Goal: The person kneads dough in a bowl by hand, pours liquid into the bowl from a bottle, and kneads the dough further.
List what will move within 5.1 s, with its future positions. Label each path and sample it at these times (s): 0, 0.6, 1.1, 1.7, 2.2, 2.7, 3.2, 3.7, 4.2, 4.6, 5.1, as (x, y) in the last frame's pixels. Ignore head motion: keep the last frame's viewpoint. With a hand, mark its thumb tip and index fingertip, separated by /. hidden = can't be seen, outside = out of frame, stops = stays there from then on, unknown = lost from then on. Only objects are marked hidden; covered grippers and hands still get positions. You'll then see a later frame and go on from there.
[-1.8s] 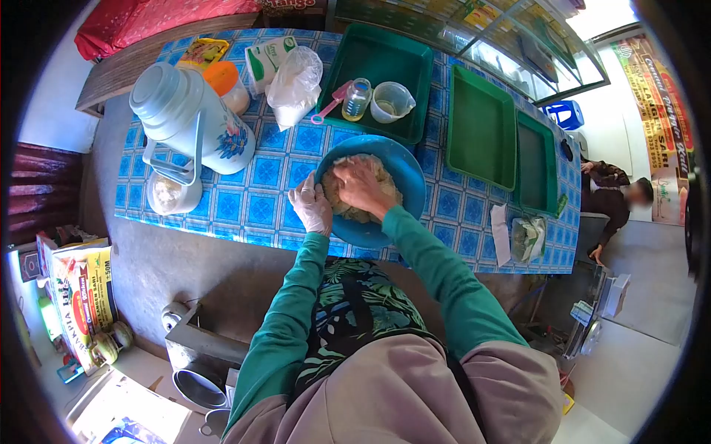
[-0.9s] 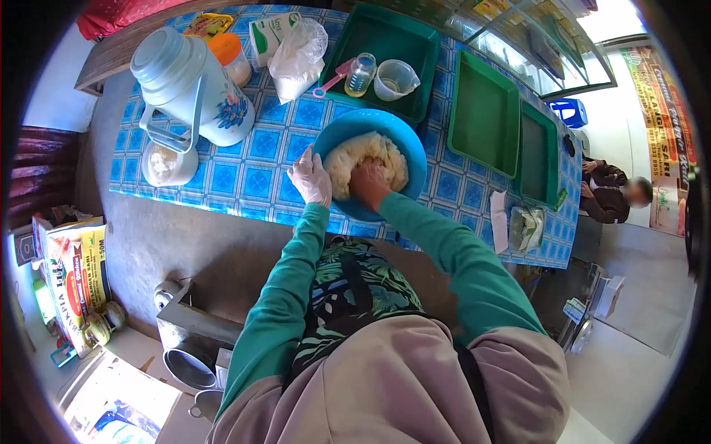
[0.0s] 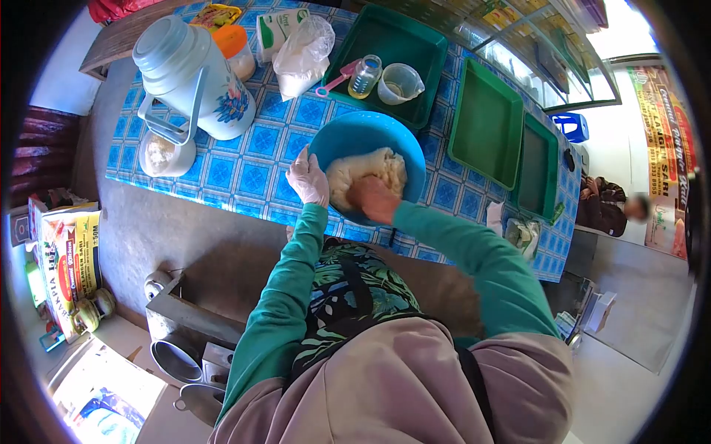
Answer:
lump of pale dough: (366, 175) (364, 167) (374, 152) (362, 164) (362, 155) (364, 148) (368, 157) (367, 157) (358, 156) (353, 156) (366, 151)
left hand: (311, 155)/(305, 147) (315, 140)/(312, 132) (320, 146)/(318, 133) (320, 144)/(317, 134) (321, 141)/(318, 131) (321, 145)/(319, 132) (320, 148)/(311, 141) (321, 138)/(313, 132) stops
right hand: (361, 201)/(362, 199) (346, 191)/(336, 178) (392, 137)/(397, 131) (374, 201)/(371, 179) (352, 149)/(354, 139) (379, 115)/(386, 114) (361, 193)/(373, 166) (341, 160)/(344, 159) (370, 160)/(368, 151) (358, 175)/(368, 160) (346, 162)/(348, 154)

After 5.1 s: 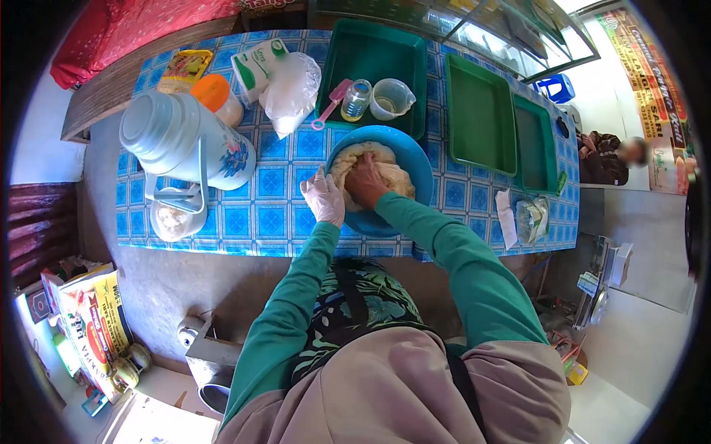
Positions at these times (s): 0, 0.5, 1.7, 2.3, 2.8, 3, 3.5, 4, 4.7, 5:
lump of pale dough: (373, 173) (386, 182) (376, 168) (372, 174) (372, 181) (375, 176) (384, 188) (378, 175) (363, 196) (366, 199)
blue plastic mixing bowl: (379, 181) (379, 182) (377, 180) (379, 180) (379, 181) (379, 180) (378, 182) (383, 179) (373, 193) (373, 194)
left hand: (329, 176)/(323, 165) (328, 177)/(322, 168) (328, 173)/(323, 166) (329, 174)/(322, 166) (328, 176)/(323, 167) (329, 176)/(323, 167) (327, 177)/(322, 169) (333, 175)/(327, 166) (323, 202)/(315, 189) (324, 202)/(315, 189)
right hand: (356, 188)/(356, 179) (401, 196)/(400, 188) (346, 189)/(344, 184) (378, 191)/(376, 185) (388, 213)/(380, 175) (359, 191)/(351, 176) (393, 190)/(392, 179) (372, 187)/(369, 179) (370, 149)/(372, 152) (342, 168)/(345, 167)

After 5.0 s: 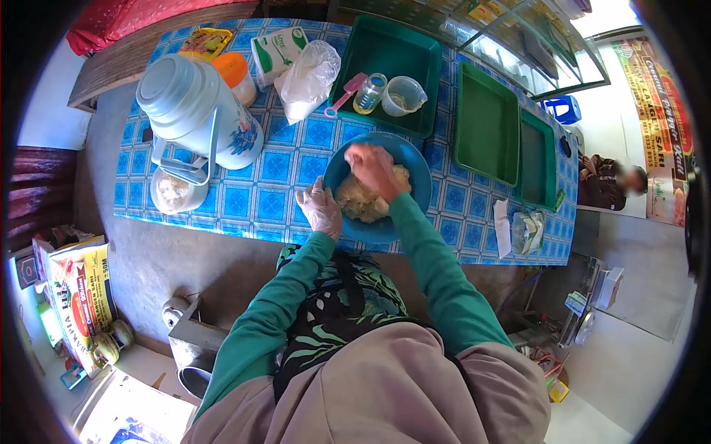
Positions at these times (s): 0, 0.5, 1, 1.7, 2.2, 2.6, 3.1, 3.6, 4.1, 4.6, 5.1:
lump of pale dough: (370, 191) (366, 167) (362, 177) (361, 174) (366, 171) (373, 172) (359, 176) (367, 161) (372, 170) (365, 173) (370, 190)
left hand: (327, 190)/(320, 176) (323, 181)/(318, 169) (323, 184)/(317, 167) (322, 182)/(317, 166) (319, 178)/(314, 166) stops
right hand: (350, 158)/(352, 157) (358, 184)/(360, 165) (387, 116)/(385, 126) (372, 186)/(375, 181) (348, 173)/(348, 171) (381, 196)/(380, 188) (383, 224)/(380, 201) (348, 185)/(347, 179) (383, 200)/(380, 187) (384, 195)/(380, 181) (377, 207)/(370, 197)

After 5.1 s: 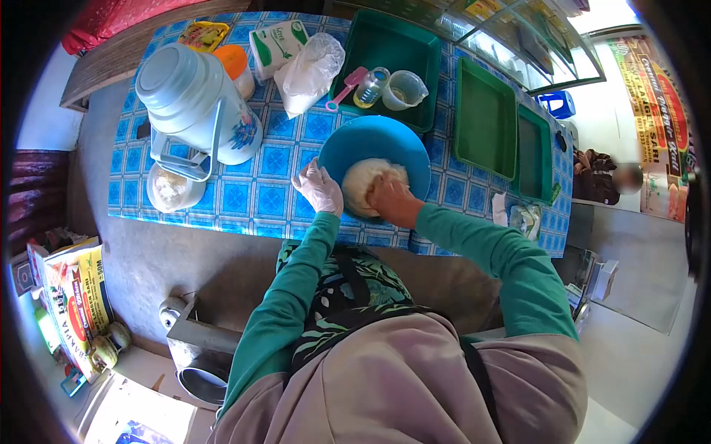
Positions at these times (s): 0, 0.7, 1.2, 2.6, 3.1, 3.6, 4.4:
lump of pale dough: (372, 184) (366, 186) (365, 191) (357, 190) stops
blue plastic mixing bowl: (374, 170) (370, 192) (368, 189) (364, 193) (364, 193) (364, 193) (372, 193)
left hand: (321, 171)/(316, 160) (322, 164)/(318, 153) (321, 168)/(319, 157) (279, 81)/(281, 78) (282, 78)/(279, 77) (294, 84)/(290, 83) (319, 176)/(311, 167)
right hand: (380, 200)/(373, 191) (385, 173)/(386, 164) (353, 207)/(347, 192) (340, 56)/(327, 55) (296, 82)/(294, 81) (307, 62)/(303, 62) (391, 200)/(380, 186)

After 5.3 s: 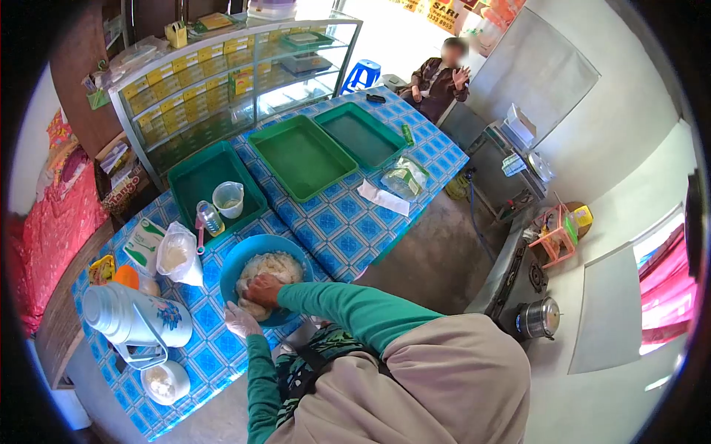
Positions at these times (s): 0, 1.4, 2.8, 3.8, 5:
right hand: (252, 298)/(250, 293) (264, 284)/(264, 285) (278, 280)/(270, 270) (281, 280)/(262, 273) (260, 297)/(258, 296)

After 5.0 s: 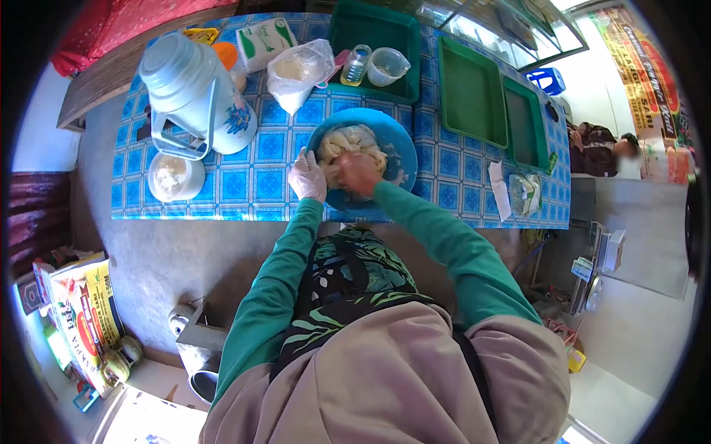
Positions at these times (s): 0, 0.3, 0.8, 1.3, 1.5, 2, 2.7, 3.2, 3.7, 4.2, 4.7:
lump of pale dough: (351, 157) (356, 150) (350, 159) (353, 158) (356, 158) (350, 156) (355, 157) (355, 159) (359, 166) (351, 171) (355, 160)
right hand: (343, 171)/(341, 168) (370, 183)/(378, 146) (351, 163)/(351, 158) (336, 181)/(330, 166) (324, 172)/(329, 169) (348, 130)/(350, 133) (325, 171)/(327, 165) (332, 143)/(334, 141) (367, 140)/(373, 145) (331, 150)/(332, 147) (342, 174)/(343, 163)

